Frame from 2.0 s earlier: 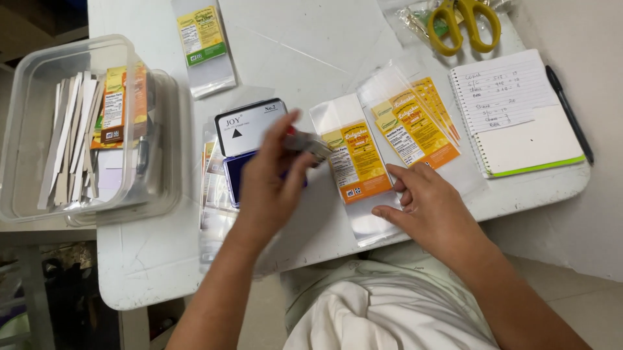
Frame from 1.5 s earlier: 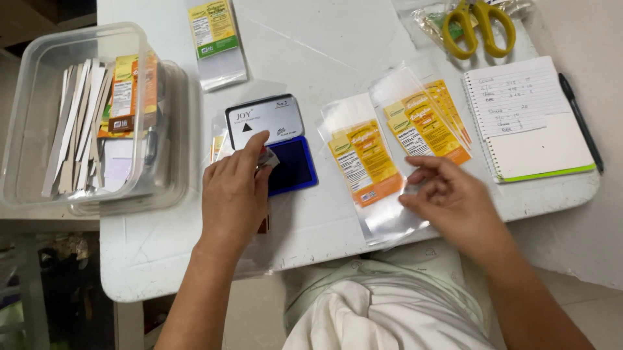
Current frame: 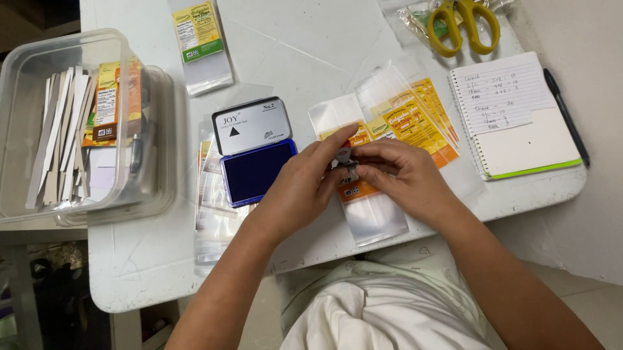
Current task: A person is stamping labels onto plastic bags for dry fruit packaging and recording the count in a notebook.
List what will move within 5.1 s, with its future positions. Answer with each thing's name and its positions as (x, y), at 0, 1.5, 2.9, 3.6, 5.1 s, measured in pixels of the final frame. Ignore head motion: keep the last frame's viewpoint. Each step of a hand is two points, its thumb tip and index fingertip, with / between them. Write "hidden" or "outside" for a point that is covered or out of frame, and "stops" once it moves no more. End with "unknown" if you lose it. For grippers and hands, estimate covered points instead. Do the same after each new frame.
metal date stamp with red handle: (344, 165) (331, 159) (241, 158) (247, 158) (320, 166)
clear bag with orange label: (359, 170) (359, 170) (355, 165) (378, 145) (414, 133)
left hand: (337, 173)/(357, 128) (332, 170)/(326, 130) (242, 168)/(232, 132) (246, 168)/(239, 134) (321, 177)/(321, 134)
right hand: (359, 172)/(352, 154) (382, 166)/(375, 146) (382, 213)/(391, 173) (434, 179)/(429, 177) (372, 182)/(361, 157)

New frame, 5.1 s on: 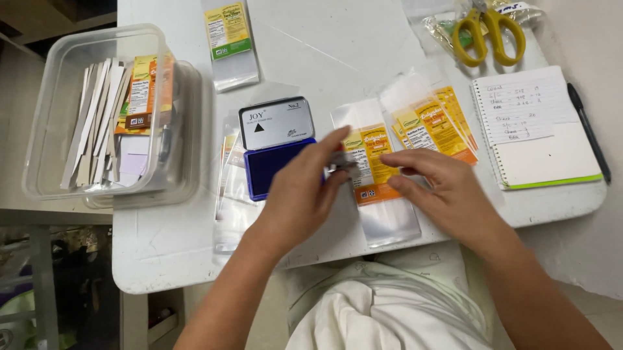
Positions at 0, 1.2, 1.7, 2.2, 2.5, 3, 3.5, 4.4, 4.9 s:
metal date stamp with red handle: (342, 163) (364, 165) (371, 179) (291, 143) (267, 154) (273, 156) (267, 156) (360, 167) (363, 167)
clear bag with orange label: (373, 168) (373, 168) (373, 168) (373, 168) (373, 168) (373, 168) (440, 130) (442, 140) (442, 140)
left hand: (342, 174)/(345, 132) (360, 175)/(373, 137) (366, 182)/(381, 162) (287, 154)/(280, 112) (265, 166)/(263, 132) (267, 167)/(268, 136) (263, 164)/(263, 133) (358, 172)/(366, 126) (361, 168)/(374, 128)
right hand: (392, 182)/(382, 157) (380, 171)/(374, 158) (380, 179)/(378, 173) (399, 209)/(414, 170) (396, 216)/(413, 173) (386, 223)/(410, 171) (479, 174)/(486, 142) (377, 171)/(365, 153) (379, 175)/(369, 156)

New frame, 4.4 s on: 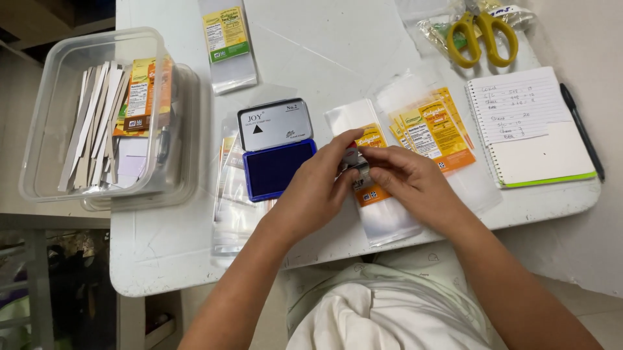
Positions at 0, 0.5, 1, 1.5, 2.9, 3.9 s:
metal date stamp with red handle: (356, 167) (360, 167) (358, 170) (367, 176) (270, 159) (270, 160)
clear bag with orange label: (370, 170) (370, 170) (370, 170) (370, 170) (370, 170) (443, 135)
left hand: (355, 172)/(362, 126) (358, 168)/(370, 128) (357, 174)/(370, 135) (362, 183)/(374, 153) (264, 170)/(267, 141) (264, 169)/(267, 140)
right hand: (373, 171)/(361, 153) (375, 175)/(366, 156) (374, 177)/(364, 163) (373, 183)/(369, 171) (396, 215)/(408, 170) (478, 180)/(483, 146)

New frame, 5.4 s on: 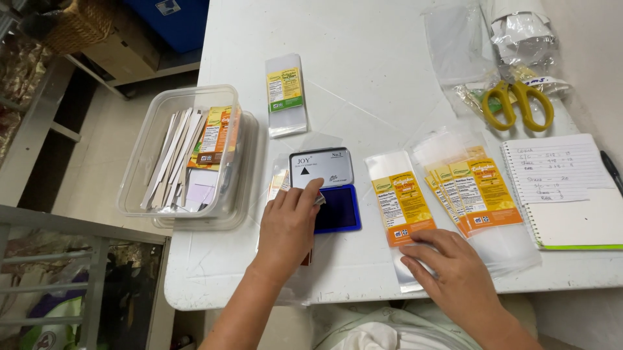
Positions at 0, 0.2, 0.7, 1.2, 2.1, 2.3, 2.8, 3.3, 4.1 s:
metal date stamp with red handle: (318, 198) (317, 197) (320, 199) (314, 189) (397, 205) (397, 205) (403, 216) (398, 211) (312, 196)
left hand: (310, 207)/(319, 183) (309, 206)/(318, 183) (312, 206)/(320, 186) (318, 195)/(313, 169) (393, 209)/(403, 174) (393, 209)/(403, 174) (398, 220)/(411, 197) (398, 217)/(409, 185) (309, 203)/(311, 176)
right hand: (407, 260)/(405, 250) (407, 259)/(406, 251) (406, 258)/(404, 251) (407, 257)/(404, 248) (407, 251)/(405, 249) (406, 251)/(405, 248) (407, 249)/(407, 249) (406, 253)/(405, 250) (441, 247)/(439, 217)

